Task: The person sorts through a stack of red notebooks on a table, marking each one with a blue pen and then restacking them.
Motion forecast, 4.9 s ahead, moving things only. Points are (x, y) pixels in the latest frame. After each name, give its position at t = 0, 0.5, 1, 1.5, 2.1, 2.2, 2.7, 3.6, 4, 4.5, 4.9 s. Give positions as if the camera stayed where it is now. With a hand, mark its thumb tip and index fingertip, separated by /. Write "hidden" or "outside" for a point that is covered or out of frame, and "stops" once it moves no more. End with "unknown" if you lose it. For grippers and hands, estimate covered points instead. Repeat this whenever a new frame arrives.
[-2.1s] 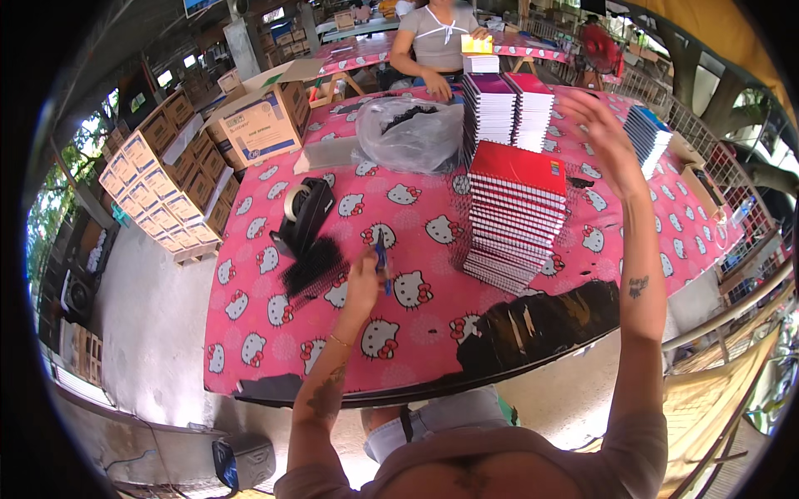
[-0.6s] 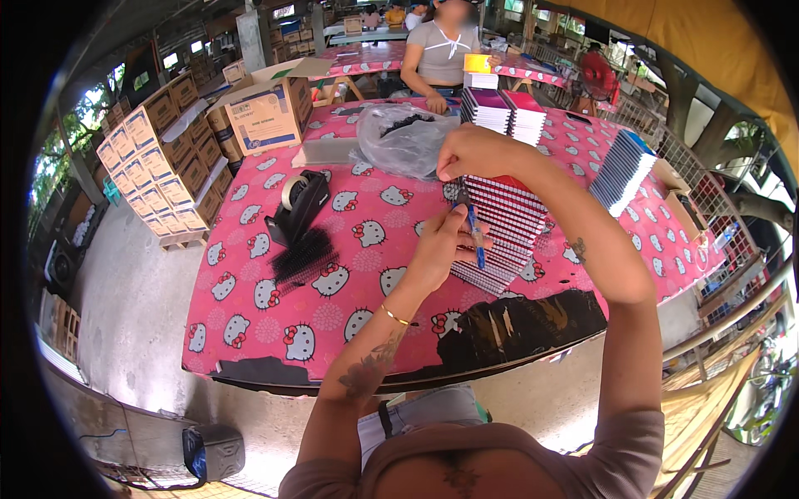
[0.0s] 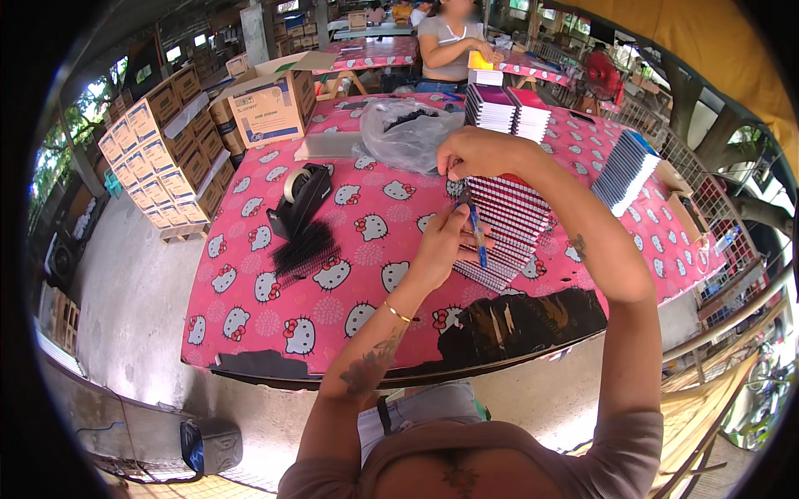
blue-handled cutting pliers: (472, 220) (473, 226) (475, 231) (474, 231) (471, 241) (468, 238) (468, 241) (466, 245) (467, 251) (467, 254) (470, 259)
left hand: (463, 205)/(475, 213) (467, 216)/(477, 225) (471, 222)/(479, 229) (470, 225)/(478, 232) (465, 227)/(474, 238) (463, 226)/(472, 236) (463, 233)/(471, 241) (464, 235)/(471, 243) (463, 243)/(469, 249) (462, 245)/(468, 250) (466, 251)/(472, 257)
right hand: (452, 177)/(447, 170) (441, 169)/(445, 165) (449, 190)/(458, 178) (454, 190)/(461, 179) (444, 197)/(449, 185) (445, 199)/(449, 188) (455, 208)/(451, 197) (456, 217)/(454, 207) (451, 216)/(447, 213) stops

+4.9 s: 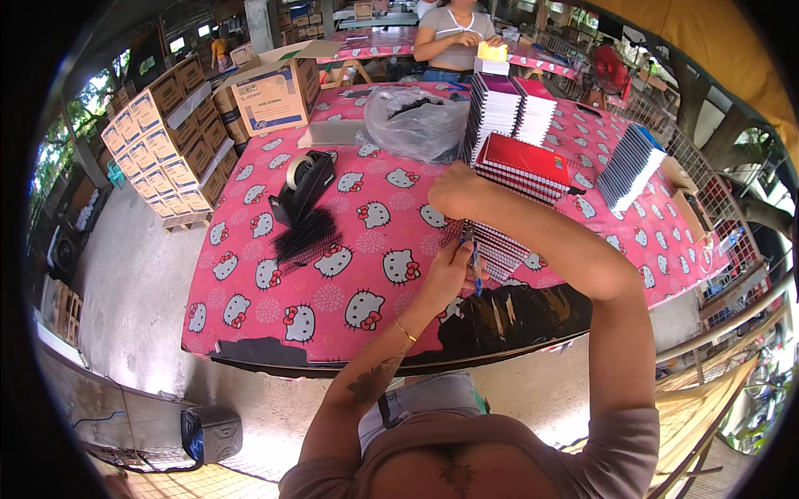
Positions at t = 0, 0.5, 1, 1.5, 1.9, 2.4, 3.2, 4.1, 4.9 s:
blue-handled cutting pliers: (472, 248) (470, 255) (466, 247) (464, 250) (467, 258) (463, 255) (460, 263) (462, 268) (460, 273)
left hand: (469, 240)/(474, 246) (467, 246)/(471, 252) (464, 240)/(469, 245) (462, 242)/(467, 248) (463, 247)/(468, 254) (463, 246)/(469, 254) (458, 254)/(464, 260) (458, 258)/(464, 267) (457, 260)/(462, 271)
right hand: (453, 209)/(449, 207) (453, 212)/(451, 209) (449, 213)/(447, 213) (446, 216)/(442, 214) (449, 220)/(444, 217) (450, 223)/(447, 221) (442, 225)/(439, 227) (442, 230)/(438, 229) (447, 237)/(442, 234)

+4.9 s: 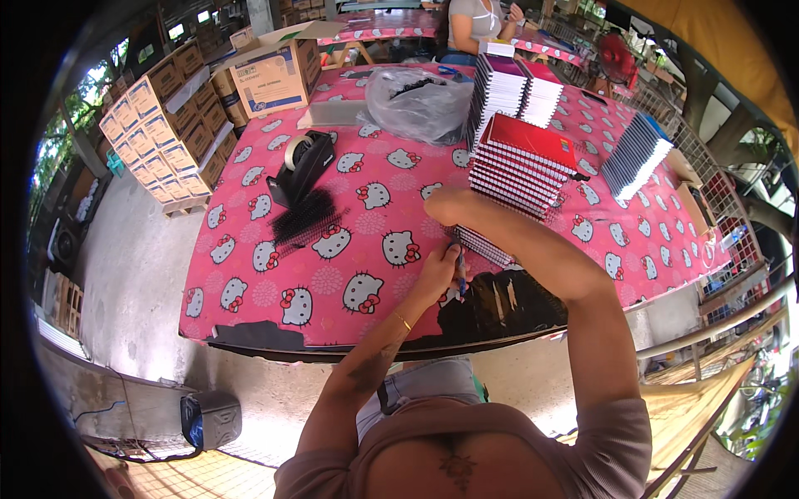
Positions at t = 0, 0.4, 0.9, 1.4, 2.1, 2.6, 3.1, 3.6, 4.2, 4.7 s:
blue-handled cutting pliers: (458, 256) (456, 259) (454, 260) (455, 261) (452, 257) (410, 282) (369, 292) (386, 273) (478, 179) (465, 182)
left hand: (455, 243)/(460, 254) (454, 246)/(459, 254) (452, 247)/(458, 257) (450, 247)/(459, 258) (449, 242)/(454, 253) (405, 275)/(411, 282) (370, 291)/(378, 289) (377, 275)/(385, 270) (461, 178)/(477, 180) (454, 185)/(462, 179)
right hand: (445, 219)/(440, 216) (445, 222)/(439, 220) (443, 225)/(439, 222) (443, 228)/(438, 225) (442, 229)/(438, 227) (354, 218)/(349, 211) (398, 61)/(391, 74) outside (493, 157)/(472, 130) (495, 165)/(478, 135)

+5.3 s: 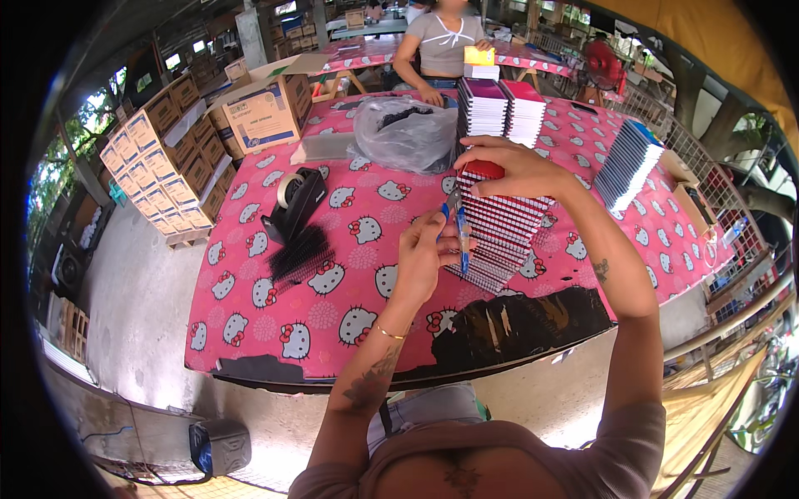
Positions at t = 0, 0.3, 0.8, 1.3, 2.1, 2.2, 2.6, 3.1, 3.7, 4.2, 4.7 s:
blue-handled cutting pliers: (456, 217) (449, 214) (444, 223) (449, 226) (447, 234) (447, 232) (445, 231) (444, 234) (442, 238) (443, 248) (447, 249)
left hand: (439, 215)/(452, 213) (437, 222)/(447, 215) (435, 225)/(444, 226) (433, 225)/(448, 231) (438, 235)/(445, 231) (448, 238)/(438, 222) (444, 238)/(439, 227) (440, 245)/(434, 234) (441, 244)/(437, 237) (437, 251)/(440, 244) (447, 254)/(441, 242)

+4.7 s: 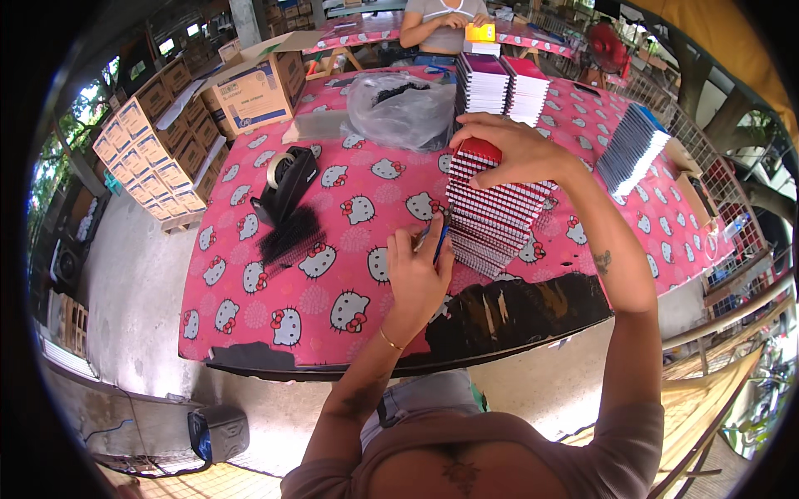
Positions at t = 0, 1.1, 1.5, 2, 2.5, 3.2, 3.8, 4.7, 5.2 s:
blue-handled cutting pliers: (442, 232) (442, 243) (442, 245) (442, 245) (445, 256) (447, 254) (443, 257) (436, 253) (432, 260)
left hand: (442, 237)/(435, 224) (439, 246)/(437, 236) (443, 251)/(433, 235) (436, 249)/(434, 237) (434, 250)/(442, 250) (435, 249)/(444, 251) (435, 256)/(437, 254) (432, 257)/(440, 266) (435, 261)/(433, 261)

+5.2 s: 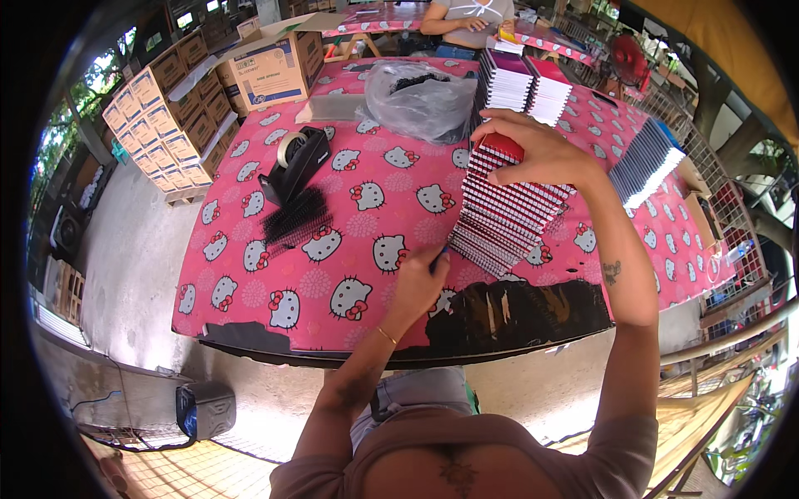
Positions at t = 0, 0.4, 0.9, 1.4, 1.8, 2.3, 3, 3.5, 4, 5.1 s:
stack of red spiral notebooks: (512, 202) (512, 202) (512, 202) (512, 202) (512, 202) (512, 202) (512, 202) (512, 202) (512, 202) (526, 195)
left hand: (443, 254)/(441, 254) (441, 251)/(442, 254) (435, 252)/(441, 260) (437, 254)/(441, 261) (438, 253)/(434, 257) (441, 255)/(432, 258) (418, 253)/(426, 260) (428, 255)/(435, 263) (434, 252)/(437, 266) (442, 259)/(433, 264)

